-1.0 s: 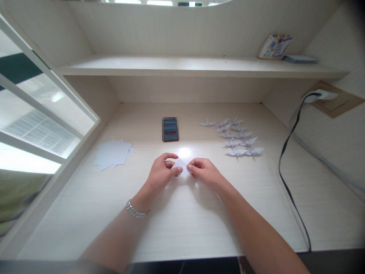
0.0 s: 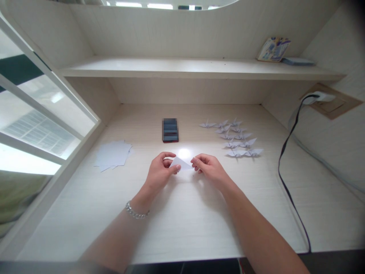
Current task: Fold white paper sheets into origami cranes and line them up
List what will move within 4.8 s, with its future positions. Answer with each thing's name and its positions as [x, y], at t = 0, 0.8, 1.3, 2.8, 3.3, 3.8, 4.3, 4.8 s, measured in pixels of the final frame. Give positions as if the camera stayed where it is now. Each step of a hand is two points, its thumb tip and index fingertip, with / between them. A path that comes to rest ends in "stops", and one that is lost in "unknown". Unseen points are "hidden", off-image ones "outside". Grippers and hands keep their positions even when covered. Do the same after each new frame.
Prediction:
folded white origami paper: [181, 164] [186, 172] [181, 169] [181, 167] [186, 177] [186, 178] [187, 174] [183, 173]
left hand: [181, 166]/[176, 157] [186, 167]/[186, 170] [179, 161]/[178, 164] [180, 161]/[180, 163] [181, 173]/[190, 170] [182, 171]/[189, 171] [179, 174]/[187, 167] [181, 167]/[184, 167]
right hand: [193, 161]/[192, 165] [189, 169]/[189, 173] [193, 171]/[193, 174] [191, 162]/[189, 163] [192, 165]/[192, 169] [192, 166]/[191, 170] [194, 163]/[193, 167] [194, 167]/[190, 170]

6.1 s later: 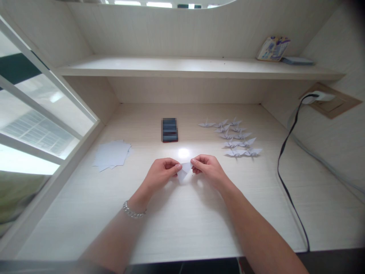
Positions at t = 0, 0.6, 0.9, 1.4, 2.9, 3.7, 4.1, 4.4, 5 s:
folded white origami paper: [184, 170] [184, 160] [183, 163] [181, 159] [181, 160] [183, 160] [185, 164] [186, 164] [181, 162]
left hand: [183, 167]/[183, 168] [185, 167]/[184, 167] [186, 169]/[185, 171] [185, 166]/[185, 165] [182, 164]/[182, 164] [181, 161]/[183, 163] [181, 160]/[183, 160] [180, 161]/[182, 160] [177, 159]/[174, 154]
right hand: [191, 161]/[191, 166] [188, 163]/[186, 164] [188, 166]/[185, 165] [189, 163]/[189, 163] [189, 162]/[184, 164] [187, 163]/[183, 164] [188, 166]/[185, 164] [188, 166]/[186, 162] [188, 161]/[189, 159]

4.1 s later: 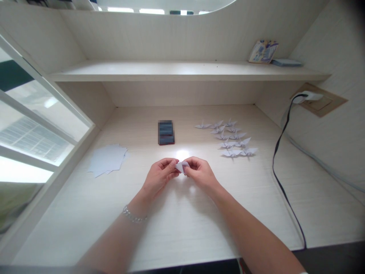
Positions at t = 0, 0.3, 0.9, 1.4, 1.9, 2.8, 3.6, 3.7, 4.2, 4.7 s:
left hand: [177, 163]/[179, 163] [176, 164]/[178, 162] [173, 162]/[170, 157] [174, 162]/[171, 157] [181, 169]/[177, 157] stops
right hand: [184, 168]/[182, 166] [184, 168]/[183, 164] [184, 163]/[185, 161] [185, 163]/[189, 156] [186, 163]/[185, 158] stops

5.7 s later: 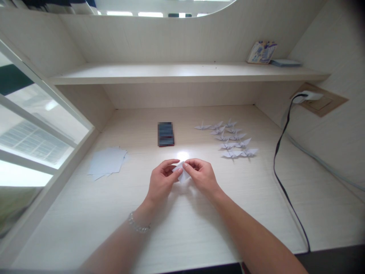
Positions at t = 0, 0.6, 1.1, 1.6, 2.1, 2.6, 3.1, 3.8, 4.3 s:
folded white origami paper: [182, 171] [182, 174] [183, 174] [182, 171] [183, 171] [186, 165] [187, 165] [185, 166] [183, 167]
left hand: [182, 171]/[180, 162] [182, 170]/[181, 164] [182, 170]/[181, 164] [185, 174]/[181, 164] [178, 165]/[180, 166] [187, 172]/[186, 179] [188, 172]/[187, 179] [187, 173]/[188, 179] [186, 173]/[186, 176]
right hand: [185, 165]/[182, 166] [185, 165]/[181, 165] [185, 165]/[182, 167] [187, 163]/[184, 165] [187, 161]/[185, 163] [192, 158]/[190, 161] [193, 157]/[191, 159] [191, 158]/[189, 160] [189, 159]/[188, 160]

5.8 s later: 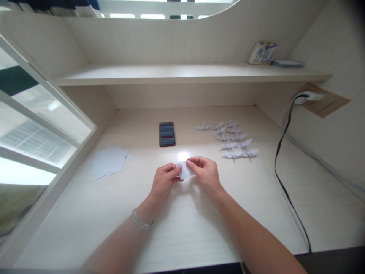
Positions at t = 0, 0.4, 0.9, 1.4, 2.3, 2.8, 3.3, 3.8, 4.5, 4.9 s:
folded white origami paper: [185, 170] [185, 173] [182, 174] [179, 164] [179, 164] [179, 164] [179, 164] [180, 169] [182, 178] [181, 178]
left hand: [183, 167]/[180, 175] [184, 170]/[184, 173] [186, 173]/[186, 177] [179, 165]/[180, 168] [180, 165]/[181, 168] [179, 165]/[180, 169] [180, 166]/[181, 169] [178, 171]/[180, 167] [180, 168]/[182, 170] [181, 169]/[181, 171]
right hand: [188, 162]/[188, 161] [188, 164]/[187, 163] [186, 165]/[186, 160] [179, 171]/[182, 176] [184, 163]/[186, 168] [190, 158]/[189, 163] [184, 164]/[186, 168] [188, 163]/[186, 164] [184, 170]/[182, 174] [183, 171]/[182, 174]

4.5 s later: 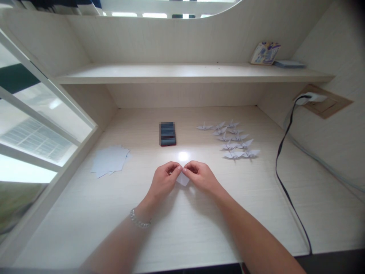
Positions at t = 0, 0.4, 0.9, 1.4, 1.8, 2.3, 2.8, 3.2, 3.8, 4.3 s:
folded white origami paper: [182, 177] [182, 177] [183, 180] [182, 176] [185, 178] [186, 168] [179, 164] stops
left hand: [181, 168]/[183, 170] [182, 169]/[182, 170] [182, 170]/[183, 172] [180, 167]/[182, 168] [183, 170]/[185, 174] [184, 169]/[184, 169] [177, 165]/[174, 157] [179, 167]/[176, 159] [178, 167]/[175, 163] [174, 161]/[175, 158]
right hand: [185, 170]/[183, 173] [184, 170]/[183, 174] [187, 172]/[187, 176] [185, 168]/[184, 171] [186, 167]/[186, 170] [192, 159]/[191, 162] [186, 165]/[186, 172] [184, 168]/[183, 168] [187, 161]/[183, 168] [188, 164]/[189, 161]

